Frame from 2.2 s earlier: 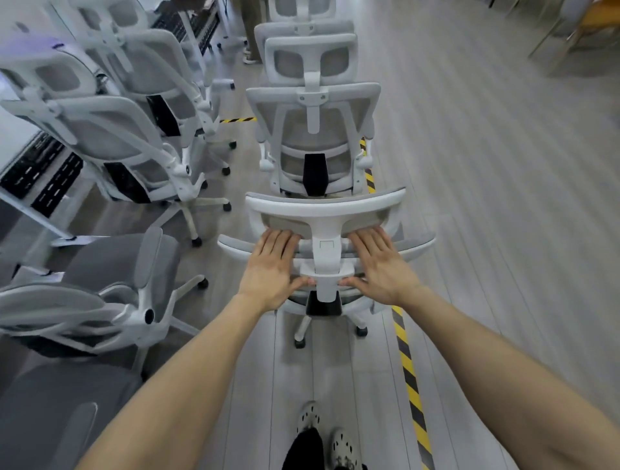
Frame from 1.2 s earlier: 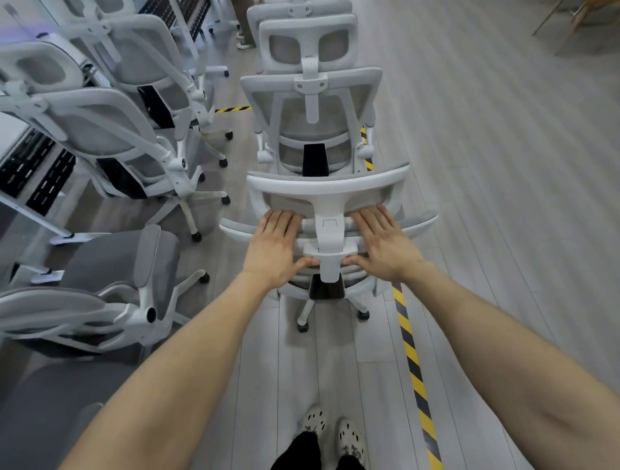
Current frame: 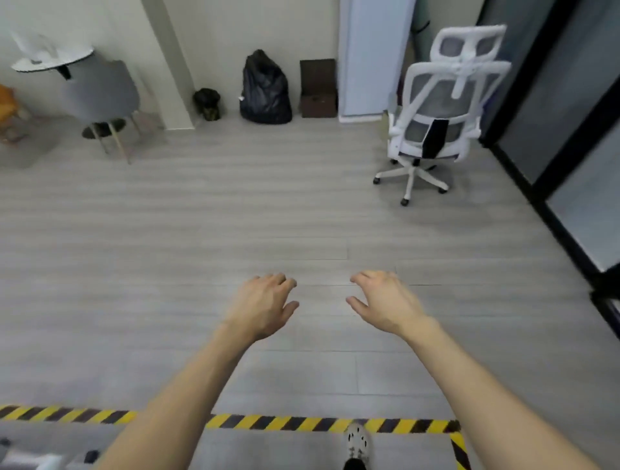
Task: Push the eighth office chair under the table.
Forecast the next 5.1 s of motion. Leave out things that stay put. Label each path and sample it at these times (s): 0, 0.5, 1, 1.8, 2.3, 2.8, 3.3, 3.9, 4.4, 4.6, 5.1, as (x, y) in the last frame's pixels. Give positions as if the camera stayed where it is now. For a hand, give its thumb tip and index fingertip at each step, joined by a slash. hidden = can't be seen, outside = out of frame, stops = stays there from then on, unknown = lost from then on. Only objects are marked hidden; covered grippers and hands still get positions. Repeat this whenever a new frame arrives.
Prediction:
white mesh office chair: (441, 111) (441, 111) (441, 111) (448, 102) (448, 106) (469, 117) (494, 147) (555, 211) (617, 277) outside outside
left hand: (301, 298)/(296, 280) (398, 186)/(393, 179) (449, 117)/(444, 112) (456, 74)/(446, 63) (465, 76)/(447, 67) (504, 90)/(477, 84) (544, 128)/(513, 118) outside/(602, 197) outside outside outside
right hand: (348, 295)/(353, 279) (456, 193)/(461, 190) (498, 123)/(503, 123) (472, 72)/(478, 59) (472, 81)/(475, 69) (505, 94)/(497, 81) (542, 127)/(524, 111) (609, 188)/(575, 169) outside/(616, 234) outside outside

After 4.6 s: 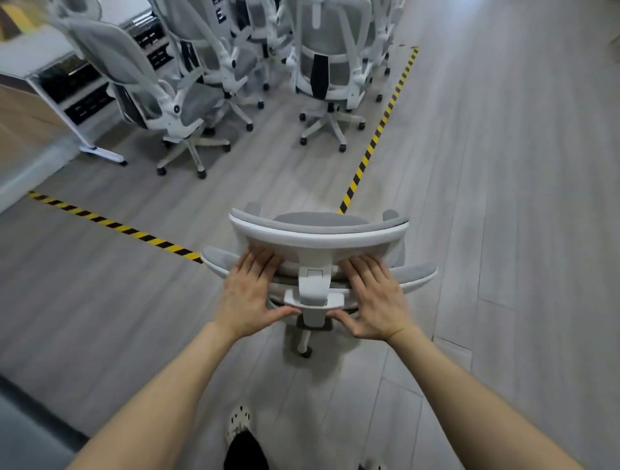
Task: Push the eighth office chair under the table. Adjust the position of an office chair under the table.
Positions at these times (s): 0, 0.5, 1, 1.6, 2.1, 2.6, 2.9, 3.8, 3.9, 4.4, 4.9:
white mesh office chair: (316, 281) (197, 207) (186, 128) (217, 69) (256, 49) (269, 45) (267, 45) (232, 44) stops
white mesh office chair: (145, 92) (145, 92) (145, 92) (145, 92) (145, 92) (145, 92) (145, 92) (145, 92) (145, 92) (145, 92) (132, 91)
left hand: (299, 304)/(277, 256) (197, 230)/(193, 191) (185, 150)/(186, 124) (216, 89)/(219, 76) (256, 75)/(255, 57) (268, 67)/(265, 51) (268, 61)/(266, 50) (132, 77)/(131, 77) (112, 77)/(110, 77) (75, 62)/(71, 63) (57, 46)/(51, 47)
right hand: (329, 305)/(349, 260) (221, 233)/(248, 201) (202, 154)/(228, 133) (231, 98)/(253, 81) (268, 77)/(288, 63) (279, 70)/(298, 56) (280, 70)/(297, 53) (168, 74)/(178, 74) (150, 70)/(160, 69) (101, 47)/(107, 45) (72, 38)/(85, 25)

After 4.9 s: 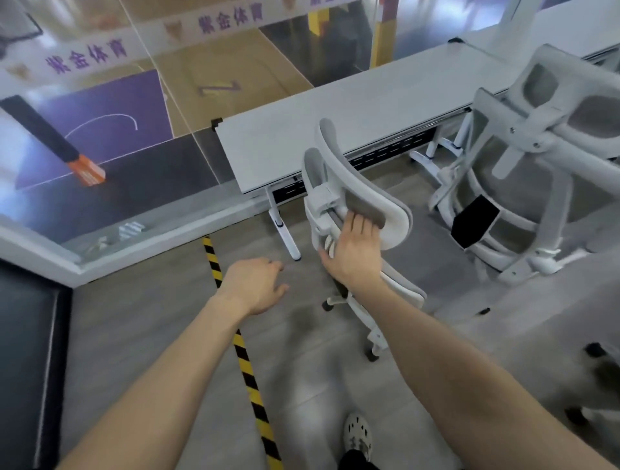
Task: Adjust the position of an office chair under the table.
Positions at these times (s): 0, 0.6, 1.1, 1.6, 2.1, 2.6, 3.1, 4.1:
white mesh office chair: (358, 252) (359, 278) (358, 280) (360, 254) (379, 246) (375, 250) (367, 245) (367, 241)
left hand: (288, 280)/(281, 260) (324, 274)/(328, 226) (330, 287)/(320, 238) (363, 250)/(332, 218) (434, 231)/(393, 213) (427, 233)/(388, 210) (411, 227)/(373, 205) (413, 221)/(379, 202)
right hand: (323, 244)/(356, 220) (349, 284)/(383, 257) (353, 287)/(380, 251) (383, 244)/(394, 204) (445, 228)/(440, 187) (442, 227)/(438, 187) (427, 219)/(424, 180) (459, 183)/(465, 157)

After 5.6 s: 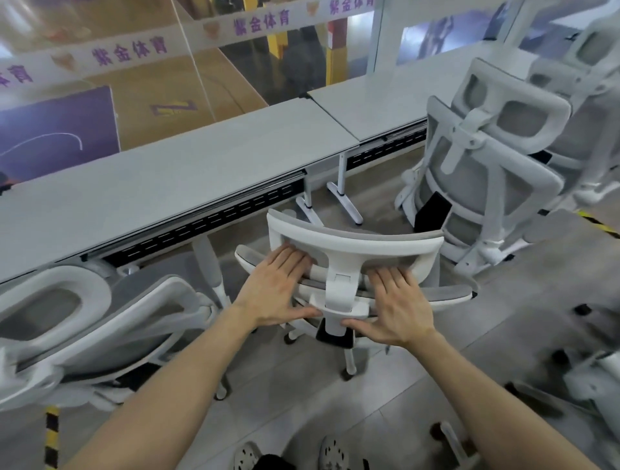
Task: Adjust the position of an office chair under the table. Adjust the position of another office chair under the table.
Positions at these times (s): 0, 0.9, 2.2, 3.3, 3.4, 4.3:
white mesh office chair: (344, 291) (334, 256) (346, 235) (350, 232) (350, 231) (400, 196)
left hand: (322, 307)/(305, 256) (325, 256)/(297, 224) (360, 230)/(326, 208) (365, 230)/(330, 209) (365, 231)/(330, 207) (460, 182)/(450, 175)
right hand: (342, 314)/(376, 276) (351, 253)/(354, 216) (382, 222)/(376, 188) (385, 222)/(376, 187) (386, 221)/(375, 186) (477, 167)/(494, 139)

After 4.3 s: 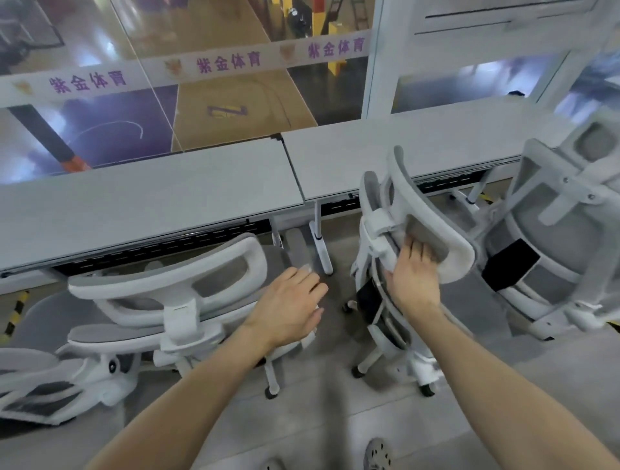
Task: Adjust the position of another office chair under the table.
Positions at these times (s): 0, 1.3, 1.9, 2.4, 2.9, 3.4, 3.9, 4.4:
white mesh office chair: (407, 281) (447, 284) (477, 277) (468, 261) (462, 248) (467, 240) (466, 247) (466, 249)
left hand: (322, 309)/(317, 296) (430, 273)/(428, 224) (473, 278)/(455, 226) (481, 267)/(443, 229) (482, 251)/(443, 223) (501, 242)/(461, 219) (502, 250)/(462, 225) (502, 249)/(461, 222)
right hand: (389, 275)/(416, 245) (472, 294)/(494, 262) (517, 283)/(527, 253) (514, 267)/(514, 234) (497, 251)/(500, 217) (521, 241)/(505, 206) (523, 250)/(508, 213) (520, 249)/(510, 211)

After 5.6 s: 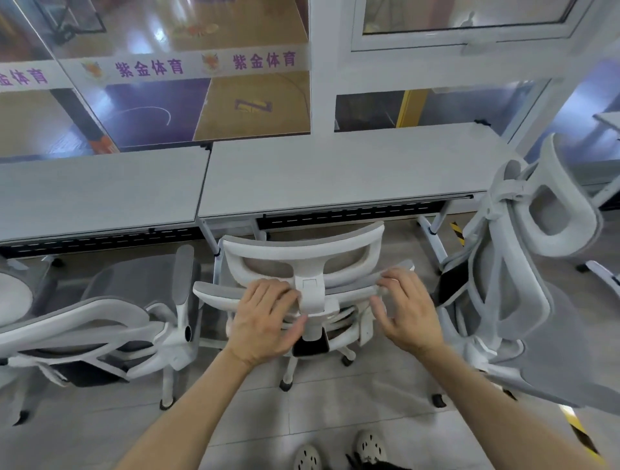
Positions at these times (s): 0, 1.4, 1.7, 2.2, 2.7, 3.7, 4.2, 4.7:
white mesh office chair: (513, 281) (520, 300) (541, 315) (524, 321) (526, 296) (536, 274) stops
left hand: (304, 308)/(293, 292) (530, 290)/(533, 240) (563, 306)/(563, 256) (541, 314)/(539, 268) (567, 300)/(540, 254) (616, 277)/(574, 243) stops
right hand: (374, 293)/(382, 283) (604, 344)/outside (589, 323)/outside (576, 335)/(610, 307) (591, 308)/(609, 272) outside stops

